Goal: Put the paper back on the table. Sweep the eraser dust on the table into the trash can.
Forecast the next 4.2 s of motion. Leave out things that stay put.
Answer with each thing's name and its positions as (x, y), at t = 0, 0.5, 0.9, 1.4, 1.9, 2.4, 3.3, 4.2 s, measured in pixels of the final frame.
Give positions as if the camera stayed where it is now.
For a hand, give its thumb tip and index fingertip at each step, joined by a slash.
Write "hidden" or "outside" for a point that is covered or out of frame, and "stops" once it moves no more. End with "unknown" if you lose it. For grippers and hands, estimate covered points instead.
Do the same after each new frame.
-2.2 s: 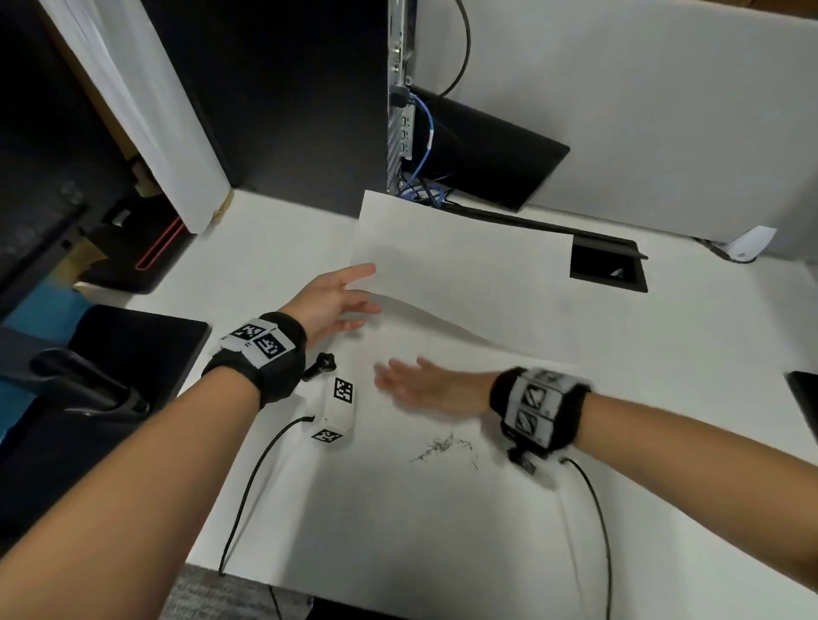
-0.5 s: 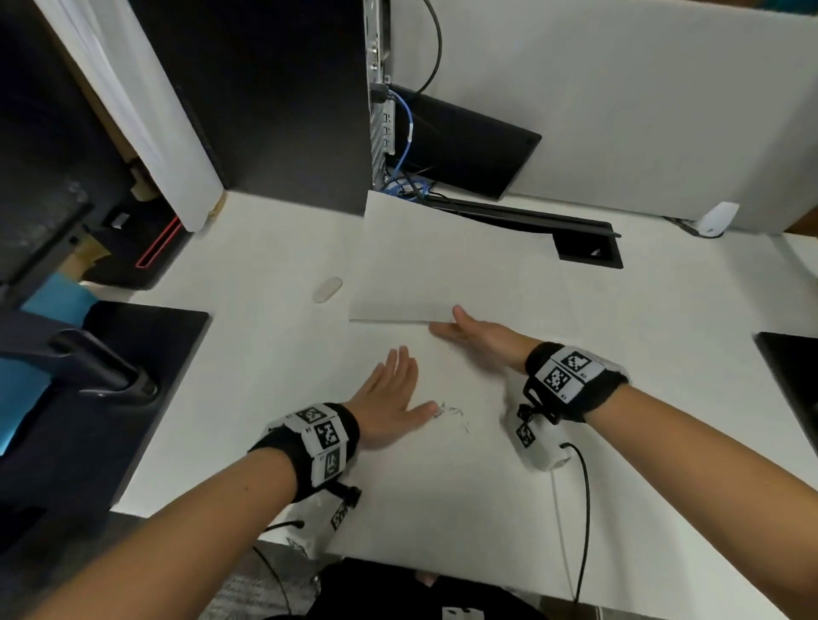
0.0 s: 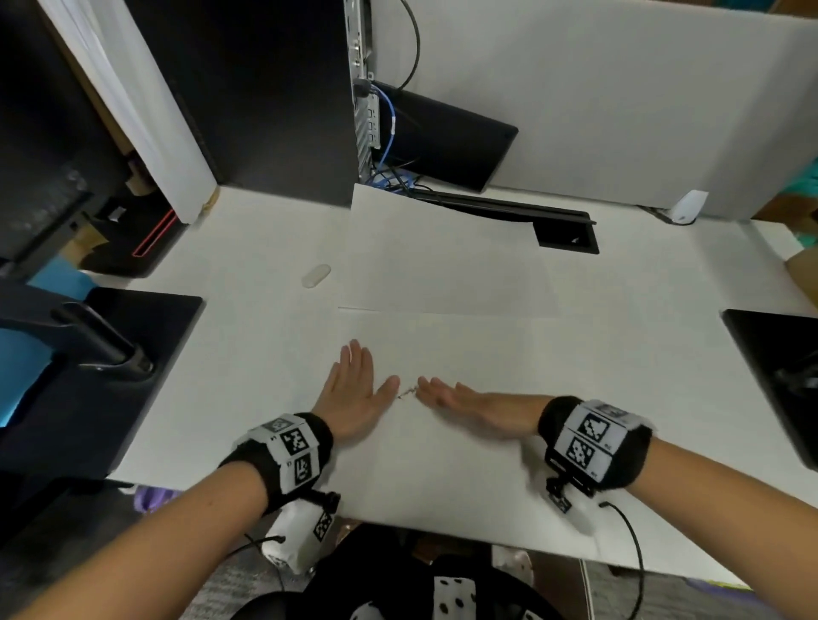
pile of dark eraser dust: (409, 391) (443, 401) (468, 408) (505, 428) (541, 449) stops
left hand: (395, 376)/(363, 347) (522, 404)/(494, 379) (397, 375)/(361, 353) (558, 440)/(514, 392) (455, 388)/(422, 357) (600, 464)/(549, 415) (637, 476)/(593, 433) (480, 376)/(445, 350)
right hand: (437, 391)/(418, 389) (537, 340)/(511, 345) (468, 383)/(464, 364) (595, 343)/(548, 358) (547, 370)/(552, 359) (635, 347)/(593, 356) (658, 347)/(603, 358) (543, 341)/(531, 340)

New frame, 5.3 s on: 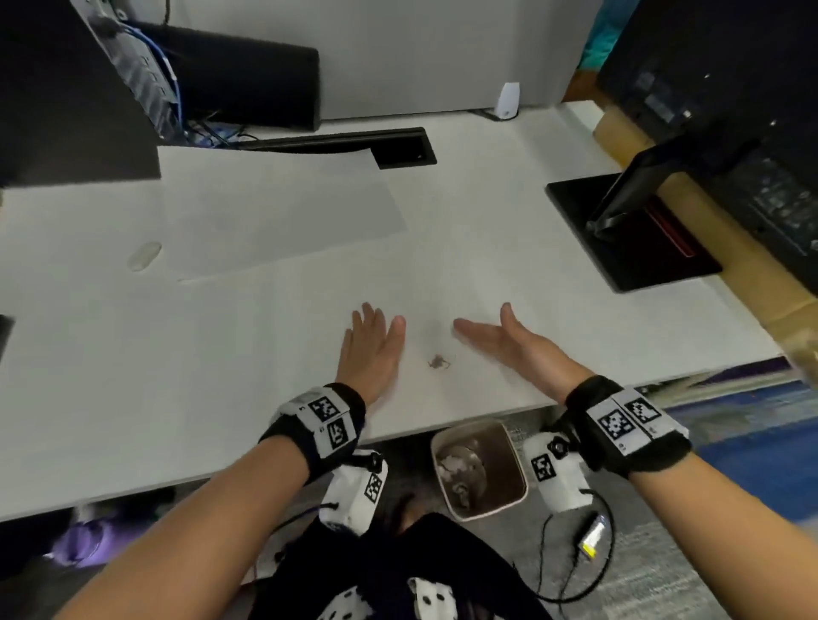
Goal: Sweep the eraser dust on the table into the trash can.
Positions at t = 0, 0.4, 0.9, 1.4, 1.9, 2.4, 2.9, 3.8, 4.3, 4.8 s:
small beige trash can: (478, 468) (478, 468) (478, 468) (480, 465) (479, 466) (499, 465) (472, 460) (482, 478) (503, 471) (497, 469)
left hand: (398, 322)/(378, 310) (433, 307)/(429, 297) (482, 480)/(490, 493) (447, 460)/(446, 463) (452, 448)/(453, 457) (459, 447)/(448, 446) (424, 343)/(395, 314) (510, 454)/(515, 432) (564, 357)/(536, 333) (527, 412)/(529, 380)
right hand: (491, 304)/(447, 324) (472, 346)/(461, 339) (510, 452)/(493, 457) (508, 477)/(516, 479) (519, 487)/(517, 484) (562, 464)/(565, 463) (549, 454)/(548, 447) (553, 449)/(547, 442) (568, 454)/(564, 448) (564, 448)/(560, 448)

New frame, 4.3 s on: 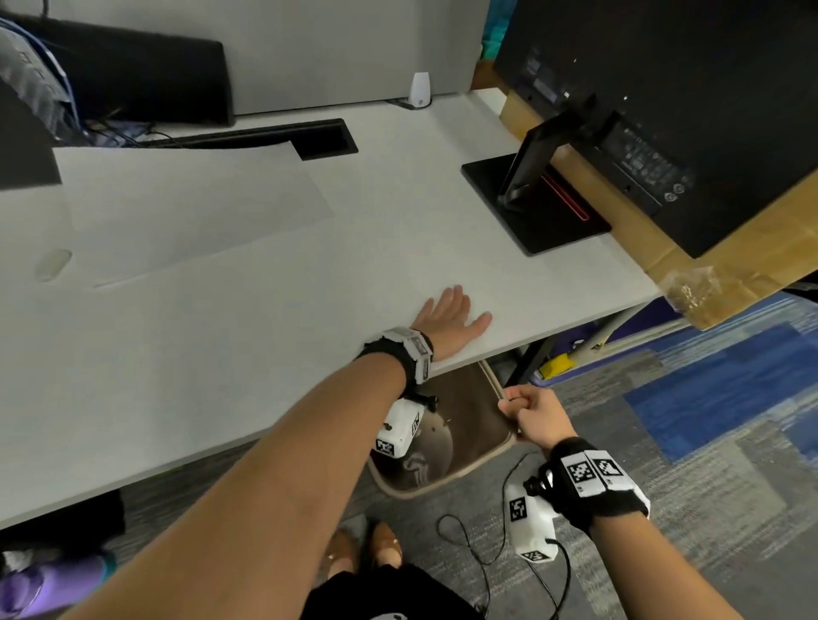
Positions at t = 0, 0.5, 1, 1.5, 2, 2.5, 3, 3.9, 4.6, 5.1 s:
small beige trash can: (447, 428) (441, 426) (352, 460) (356, 463) (376, 443) (421, 413) (433, 405) (469, 415) (467, 422) (465, 414)
left hand: (483, 314)/(461, 298) (455, 366)/(457, 340) (270, 371)/(237, 343) (299, 379)/(288, 346) (297, 308)/(256, 305) (385, 249)/(345, 236) (474, 285)/(461, 261) (535, 351)/(530, 327) (514, 353)/(515, 346) (487, 355)/(489, 339)
right hand: (501, 403)/(498, 398) (497, 398)/(492, 397) (433, 407)/(420, 405) (419, 413)/(415, 410) (439, 403)/(433, 399) (486, 390)/(481, 388) (495, 385)/(491, 382) (532, 410)/(532, 408) (523, 416)/(519, 414) (520, 408)/(516, 404)

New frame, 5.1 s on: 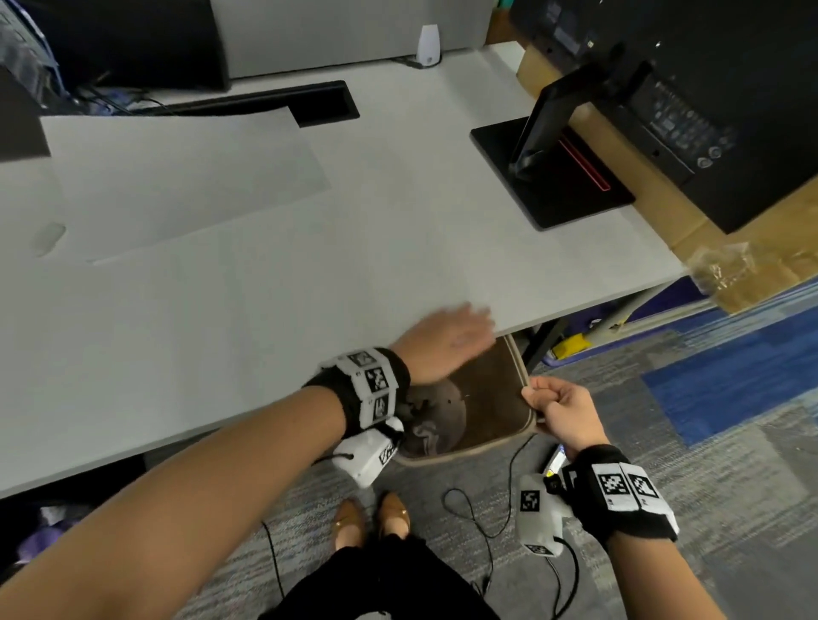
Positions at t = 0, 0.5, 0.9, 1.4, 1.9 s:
small beige trash can: (463, 399) (431, 419) (414, 429) (422, 436) (430, 429)
left hand: (486, 338)/(491, 321) (401, 394)/(406, 385) (367, 402)/(357, 404) (385, 410)/(380, 423) (394, 398)/(384, 410)
right hand: (524, 392)/(519, 388) (498, 422)/(496, 421) (470, 434)/(469, 436) (458, 438)/(460, 441) (464, 435)/(466, 428)

